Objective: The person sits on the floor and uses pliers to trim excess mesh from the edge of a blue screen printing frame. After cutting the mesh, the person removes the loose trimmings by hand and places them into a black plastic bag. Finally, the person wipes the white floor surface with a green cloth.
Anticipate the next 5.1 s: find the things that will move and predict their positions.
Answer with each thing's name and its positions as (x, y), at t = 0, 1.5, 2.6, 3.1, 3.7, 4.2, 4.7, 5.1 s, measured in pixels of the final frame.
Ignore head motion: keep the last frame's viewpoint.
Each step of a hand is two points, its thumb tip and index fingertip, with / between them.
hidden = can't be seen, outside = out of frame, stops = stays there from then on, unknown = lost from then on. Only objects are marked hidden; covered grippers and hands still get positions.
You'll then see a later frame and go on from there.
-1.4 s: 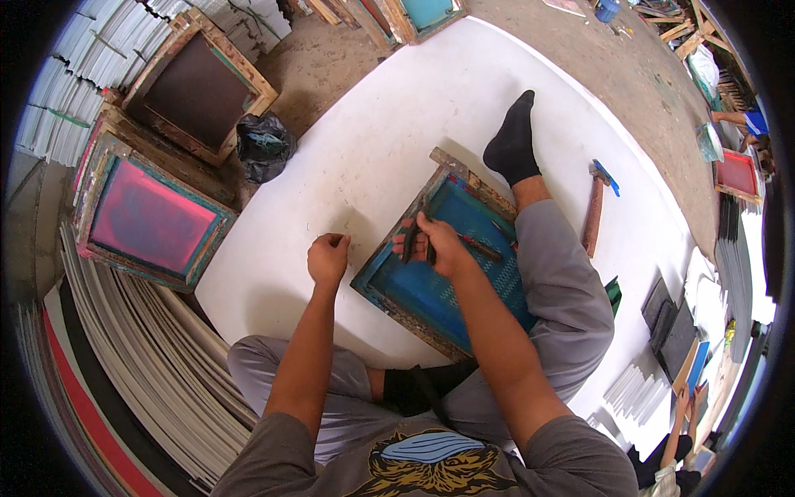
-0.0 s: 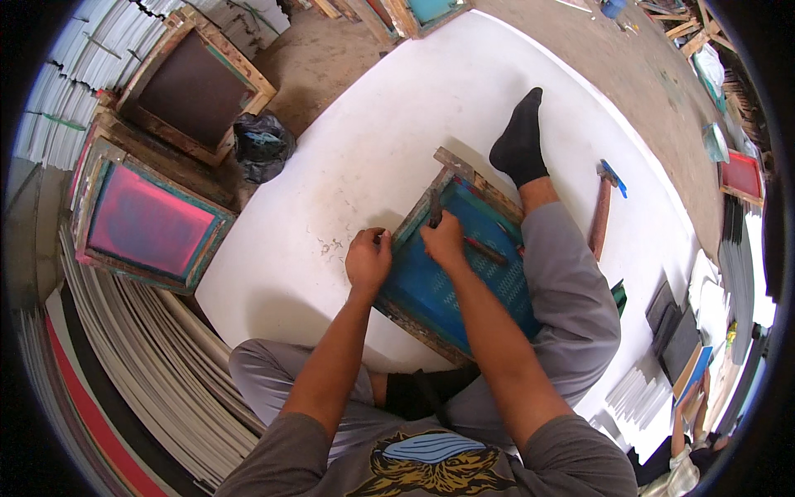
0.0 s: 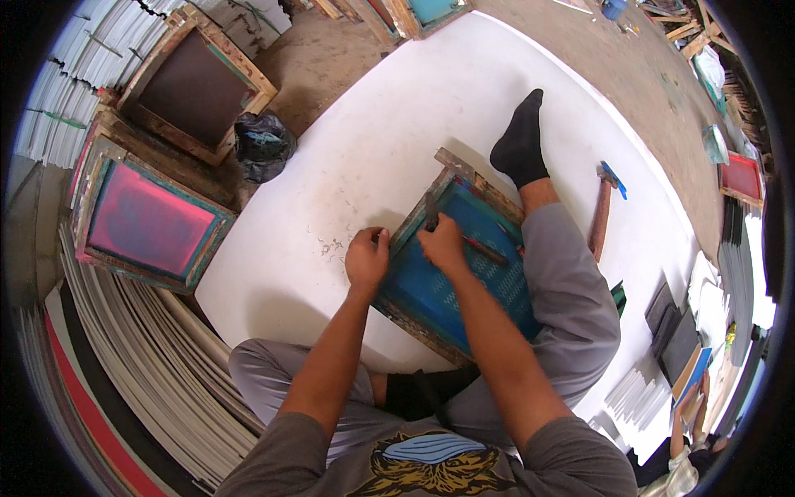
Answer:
black pliers: (431, 216) (439, 215) (429, 229) (433, 219) (443, 210) (413, 227) (398, 251) (447, 214)
left hand: (383, 230)/(381, 233) (389, 231)/(383, 232) (363, 225)/(355, 224) (393, 229)/(385, 228) (397, 230)/(392, 232) (385, 216)/(389, 222) (364, 214)/(371, 219) (347, 230)/(336, 233)
right hand: (420, 232)/(425, 229) (418, 223)/(420, 220) (427, 205)/(410, 218) (436, 194)/(420, 204) (425, 216)/(429, 214) (410, 239)/(414, 235) (391, 241)/(391, 253) (443, 192)/(430, 208)

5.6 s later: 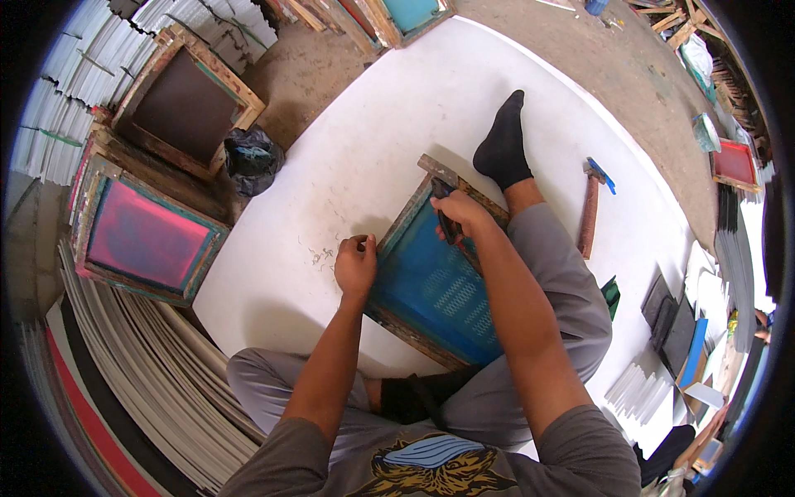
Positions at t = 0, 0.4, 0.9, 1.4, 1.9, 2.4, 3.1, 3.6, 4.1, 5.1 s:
black pliers: (445, 209) (440, 199) (387, 257) (420, 272) (426, 284) (432, 297) stops
thin blue-green mesh strip: hidden hidden hidden hidden hidden (382, 250) (382, 250) (364, 274) (375, 271) (405, 241)
left hand: (370, 236)/(363, 239) (375, 237)/(369, 240) (368, 228)/(377, 233) (340, 241)/(336, 248) (345, 285)/(344, 280) (355, 285)/(354, 279) (356, 284)/(356, 280) (355, 283)/(356, 280) (355, 282)/(354, 281) (372, 270)/(361, 261)
right hand: (430, 203)/(437, 214) (432, 217)/(437, 213) (381, 263)/(387, 264) (404, 271)/(419, 266) (403, 285)/(405, 272) (366, 282)/(364, 277) (366, 281)/(381, 278) (366, 273)/(379, 276) (382, 272)/(397, 275) (403, 252)/(423, 254)

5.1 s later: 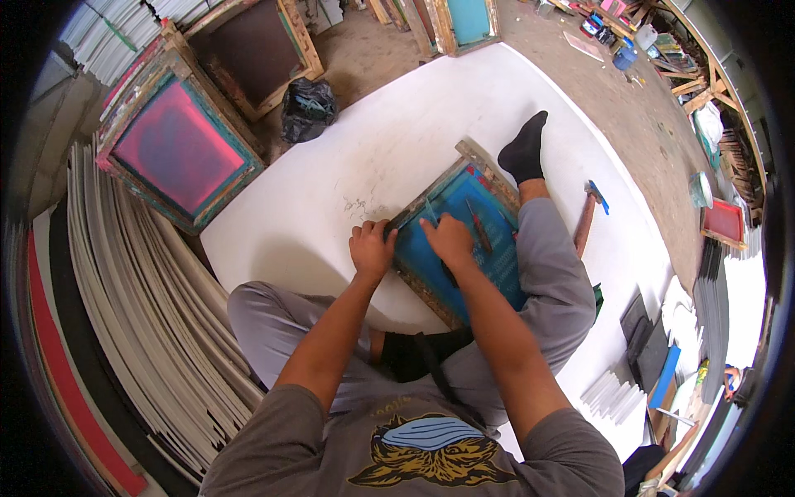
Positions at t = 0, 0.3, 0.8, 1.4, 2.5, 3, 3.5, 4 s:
thin blue-green mesh strip: (430, 210) (427, 204) (471, 192) (465, 176) (472, 206) (376, 222) (359, 165) (356, 170)
left hand: (394, 231)/(385, 222) (395, 234)/(388, 221) (394, 231)/(385, 219) (422, 212)/(420, 193) (441, 222)/(445, 221) (371, 200)/(375, 205) (370, 207)/(360, 191) (338, 218)/(329, 198)
right hand: (426, 220)/(441, 228) (424, 203)/(430, 214) (474, 215)/(478, 224) (452, 173)/(463, 183) (489, 184)/(477, 195) (382, 223)/(381, 207) (466, 230)/(480, 219) (427, 230)/(435, 213)

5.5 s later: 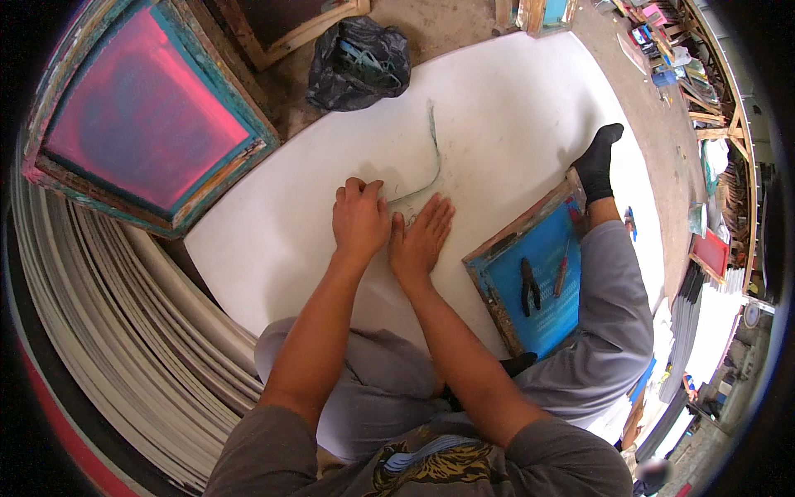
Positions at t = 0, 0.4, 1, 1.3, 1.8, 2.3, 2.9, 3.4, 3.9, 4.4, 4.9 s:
thin blue-green mesh strip: (436, 166) (434, 142) (426, 174) (411, 191) (402, 57) (378, 60) (351, 66) stops
bunch of small staples and scraps: (419, 217) (419, 217) (419, 217) (419, 217) (419, 217) (419, 217) (419, 217) (420, 215) (418, 216) (418, 208) (424, 202)
left hand: (380, 201)/(378, 186) (379, 202)/(378, 188) (390, 204)/(386, 201) (397, 193)/(395, 191) (390, 183)/(387, 182) (386, 182)/(387, 182) (394, 207)/(384, 176) (397, 227)/(404, 198) (376, 223)/(393, 198) (385, 209)/(392, 195) (401, 208)/(400, 183)
right hand: (395, 214)/(438, 196) (393, 179)/(423, 151) (410, 205)/(413, 178) (401, 196)/(399, 178) (407, 56)/(408, 47) (333, 68)/(344, 70) (413, 158)/(430, 130) (412, 240)/(446, 212) (386, 265)/(415, 230) (381, 265)/(400, 229) (401, 234)/(438, 209)

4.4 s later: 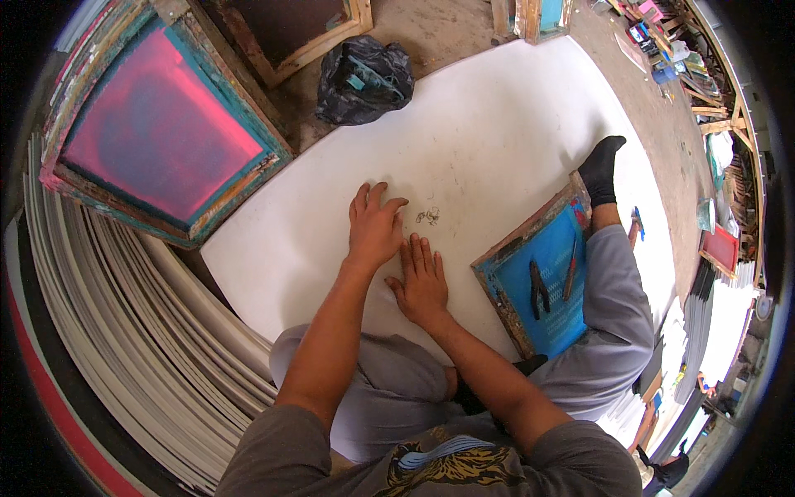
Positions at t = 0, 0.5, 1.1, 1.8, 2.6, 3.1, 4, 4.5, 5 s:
bunch of small staples and scraps: (427, 216) (433, 210) (431, 205) (433, 204) (433, 112) (377, 83) hidden hidden hidden
left hand: (395, 218)/(402, 204) (410, 216)/(409, 193) (411, 211)/(407, 195) (409, 212)/(405, 195) (404, 191)/(396, 174) (404, 197)/(396, 181) (421, 222)/(426, 196) (416, 221)/(423, 192) (415, 219)/(423, 195)
right hand: (393, 273)/(410, 237) (412, 242)/(447, 216) (421, 210)/(433, 193) (430, 203)/(432, 200) (421, 108)/(422, 118) (379, 84)/(378, 79) (428, 229)/(445, 200) (424, 236)/(437, 206) (438, 211)/(446, 193)

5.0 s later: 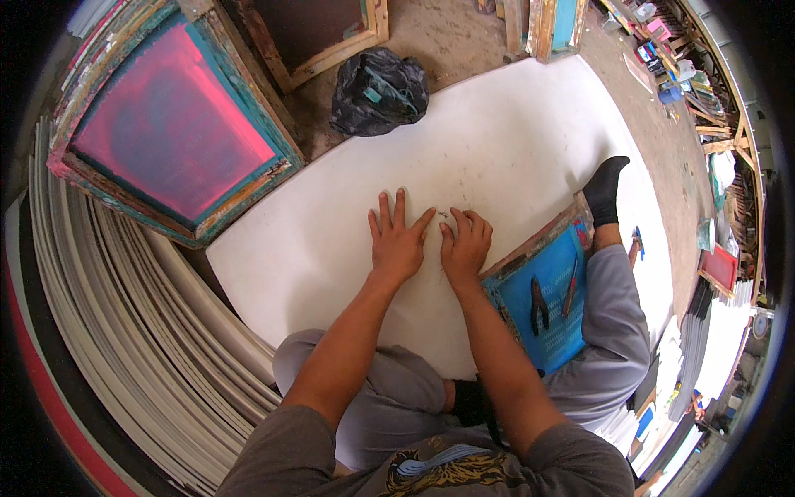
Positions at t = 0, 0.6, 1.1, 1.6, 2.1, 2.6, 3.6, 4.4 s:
left hand: (422, 232)/(431, 209) (422, 234)/(428, 209) (423, 223)/(421, 201) (406, 197)/(400, 178) (409, 208)/(409, 190) (414, 231)/(416, 211) (401, 199)/(394, 174) (473, 285)/(465, 256)
right hand: (444, 226)/(453, 208) (442, 214)/(444, 211) (455, 201)/(458, 204) (415, 98)/(419, 103) (418, 106)/(414, 94) (444, 220)/(447, 215) (395, 97)/(402, 95) (513, 295)/(533, 281)

